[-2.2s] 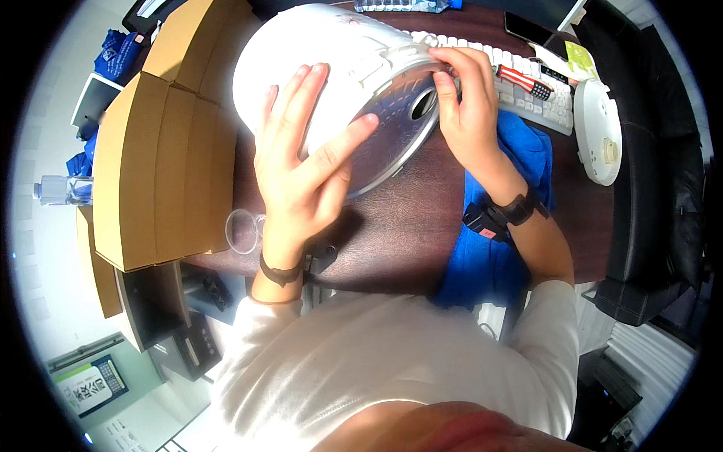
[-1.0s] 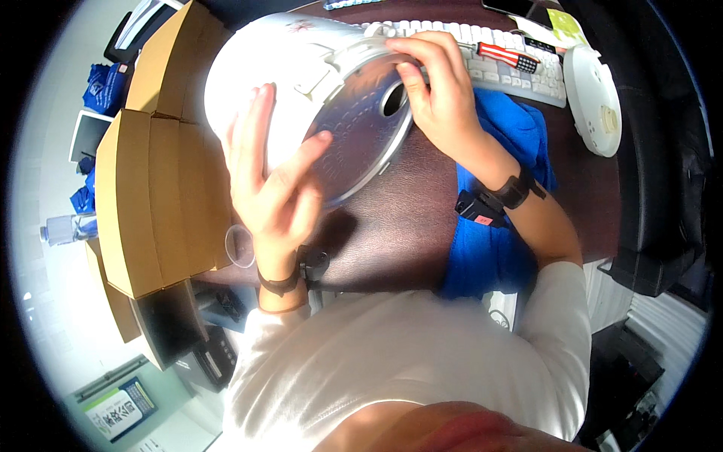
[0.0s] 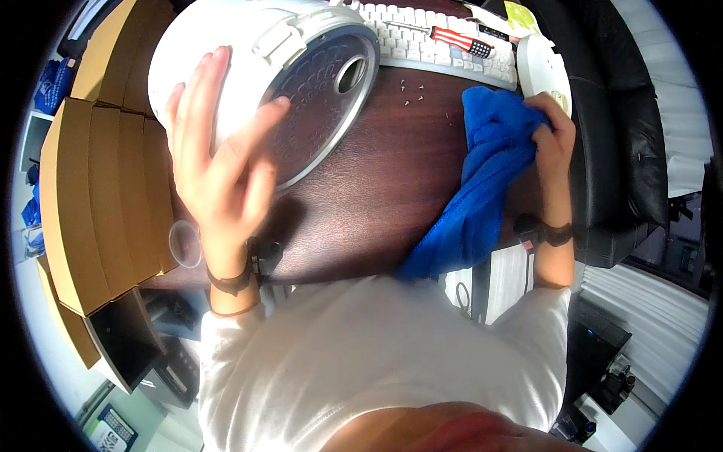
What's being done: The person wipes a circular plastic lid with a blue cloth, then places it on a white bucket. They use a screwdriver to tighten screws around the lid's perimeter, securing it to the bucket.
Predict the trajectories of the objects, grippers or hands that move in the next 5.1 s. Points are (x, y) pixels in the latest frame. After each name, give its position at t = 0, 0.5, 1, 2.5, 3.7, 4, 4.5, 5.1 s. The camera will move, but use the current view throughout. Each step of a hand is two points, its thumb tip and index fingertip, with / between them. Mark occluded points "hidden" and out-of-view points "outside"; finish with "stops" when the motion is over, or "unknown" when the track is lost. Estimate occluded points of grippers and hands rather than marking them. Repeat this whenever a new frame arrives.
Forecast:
white bucket with round lid: (267, 79) (265, 81) (264, 83) (262, 80) (247, 91) (244, 95) (242, 95) (246, 89)
flag-patterned screwdriver: (447, 37) (447, 37) (461, 45) (481, 117) (417, 159) (406, 163) stops
blue cloth: (480, 186) (462, 212) stops
small metal screw: hidden hidden hidden (408, 95) (311, 130) (297, 140) (289, 146) (292, 147)
right hand: (537, 128)/(522, 105) (473, 59)/(477, 29) (485, 60)/(481, 45) (506, 129)/(503, 112) (468, 178)/(449, 147) (458, 182)/(440, 148) (448, 184)/(434, 147) (446, 166)/(418, 150)

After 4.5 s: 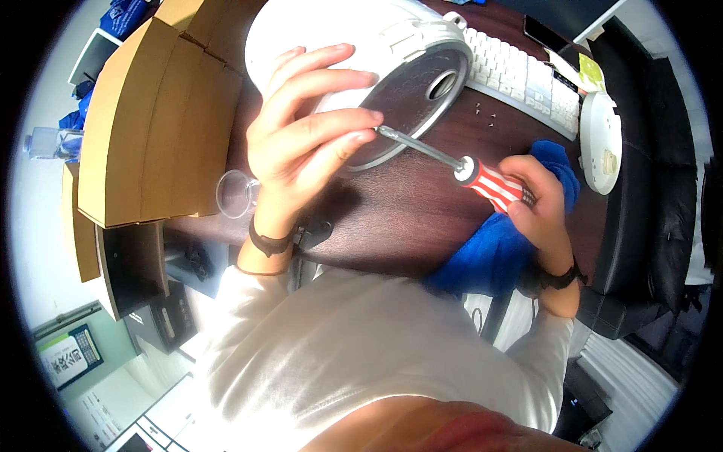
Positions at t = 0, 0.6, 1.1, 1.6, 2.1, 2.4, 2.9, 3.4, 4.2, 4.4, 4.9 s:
white bucket with round lid: (357, 68) (364, 63) (369, 61) (376, 65) (375, 64) (375, 65) (374, 61) (363, 63) (354, 61) stops
flag-patterned screwdriver: (474, 174) (473, 170) (520, 147) (508, 135) (503, 133) (515, 134) (536, 125) (532, 117) (533, 110) (542, 101) (542, 97)
small metal screw: (377, 129) (380, 130) (451, 66) (427, 51) (419, 49) (427, 48) (446, 40) (433, 39) (440, 37) (440, 36) hidden
left hand: (372, 136)/(373, 116) (384, 150)/(384, 114) (367, 104)/(365, 52) (359, 112)/(381, 89) (361, 111)/(375, 98) (363, 107)/(386, 74) (369, 99)/(394, 47) (363, 106)/(406, 70) (369, 109)/(421, 71) (370, 109)/(417, 55) (376, 105)/(419, 46)
right hand: (504, 205)/(498, 170) (506, 188)/(483, 169) (540, 184)/(532, 155) (533, 178)/(532, 148) (526, 179)/(530, 147) (536, 196)/(557, 160) (556, 188)/(582, 152) (606, 169)/(581, 141) (594, 173)/(574, 144) (587, 171)/(604, 136) (609, 150)/(590, 132)

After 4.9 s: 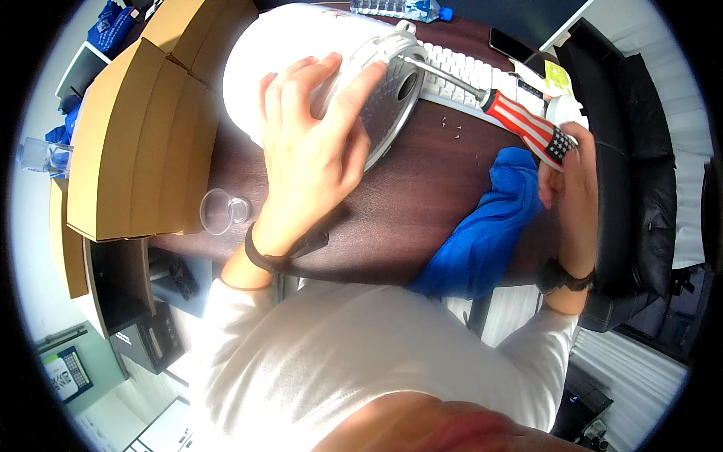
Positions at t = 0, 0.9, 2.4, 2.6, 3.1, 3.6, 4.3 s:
white bucket with round lid: (322, 82) (317, 84) (312, 80) (312, 81) (311, 79) (307, 80) (306, 82)
right hand: (567, 147)/(549, 133) (555, 137)/(533, 171) (566, 113)/(530, 123) (554, 134)/(543, 119) (536, 145)/(530, 117) (546, 127)/(521, 119) (517, 147)/(531, 119)

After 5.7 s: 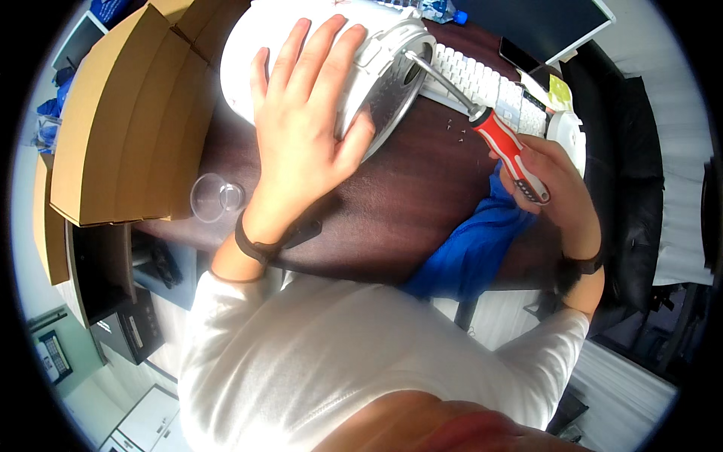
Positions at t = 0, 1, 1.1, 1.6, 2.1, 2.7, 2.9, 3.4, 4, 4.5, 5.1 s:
flag-patterned screwdriver: (487, 123) (502, 131) (496, 125) (484, 127) (485, 130) (481, 128) (485, 127) (489, 128) (493, 158) (495, 163) (470, 180)
small metal screw: hidden hidden hidden hidden hidden hidden hidden hidden (450, 124) (438, 115) (375, 129)
right hand: (517, 153)/(495, 153) (524, 187)/(550, 160) (520, 184)/(546, 156) (509, 188)/(535, 160) (502, 193)/(525, 172) (494, 190)/(524, 152) (502, 187)/(527, 150) (513, 181)/(524, 146) (504, 179)/(511, 164) (512, 193)/(518, 173) (498, 218)/(491, 181)

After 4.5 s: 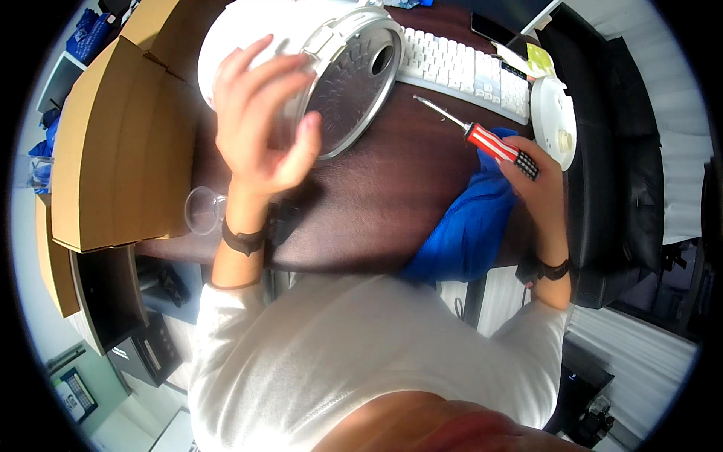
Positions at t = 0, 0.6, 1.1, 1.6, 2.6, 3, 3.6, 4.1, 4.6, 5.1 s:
white bucket with round lid: (302, 68) (293, 67) (293, 69) (293, 69) (292, 78) (301, 85) stops
flag-patterned screwdriver: (480, 137) (453, 156) (450, 157) (452, 155) (441, 150) (468, 154) (466, 176) stops
small metal screw: (415, 97) (348, 118) (341, 112) (347, 110) hidden hidden (402, 127) (394, 124) stops
left hand: (316, 109)/(310, 70) (351, 134)/(340, 102) (327, 113)/(331, 97) (326, 116)/(331, 110) (278, 92)/(285, 79) (381, 171)/(397, 166) (390, 130)/(408, 117) stops
right hand: (502, 165)/(506, 144) (488, 190)/(476, 154) (485, 189)/(473, 155) (483, 187)/(472, 153) (474, 184)/(464, 152) (494, 187)/(487, 158) (489, 206)/(490, 181) (483, 210)/(486, 183) (486, 206)/(483, 183) (486, 205)/(481, 181)

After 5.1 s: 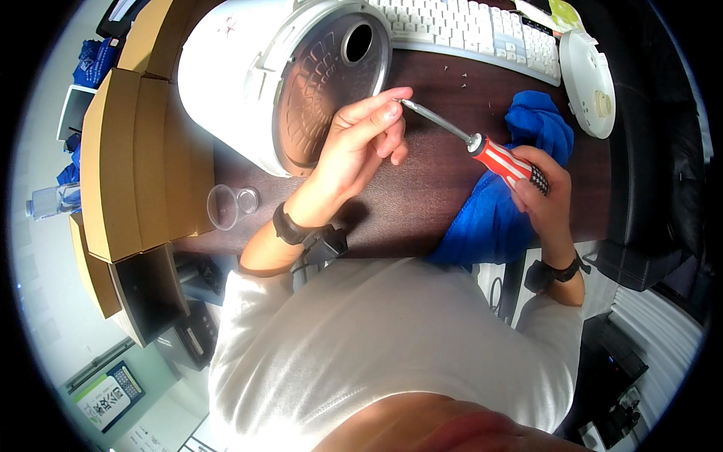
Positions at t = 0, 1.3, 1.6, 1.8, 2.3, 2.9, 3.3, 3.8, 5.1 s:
white bucket with round lid: (285, 79) (285, 79) (285, 79) (286, 75) (289, 75) (287, 75) (280, 74) (271, 76) (269, 83)
flag-patterned screwdriver: (486, 150) (497, 106) (481, 61) (471, 56) (467, 60) (469, 70) (473, 70) (478, 74) (471, 97)
small metal screw: (399, 101) (398, 46) (385, 12) (370, 10) (361, 12) (364, 20) (369, 19) (380, 22) (381, 38)
left hand: (388, 106)/(409, 88) (406, 186)/(419, 145) (298, 89)/(281, 36) (301, 68)/(296, 6) (292, 74)/(294, 15) (290, 81)/(290, 22) (293, 80)/(294, 21) (292, 86)/(295, 21) (285, 116)/(281, 55)
right hand: (515, 181)/(509, 153) (535, 144)/(527, 115) (517, 100)/(515, 74) (506, 94)/(503, 67) (501, 99)/(509, 66) (547, 84)/(516, 86) (537, 107)/(523, 93) (547, 111)/(522, 108) (539, 123)/(503, 145)

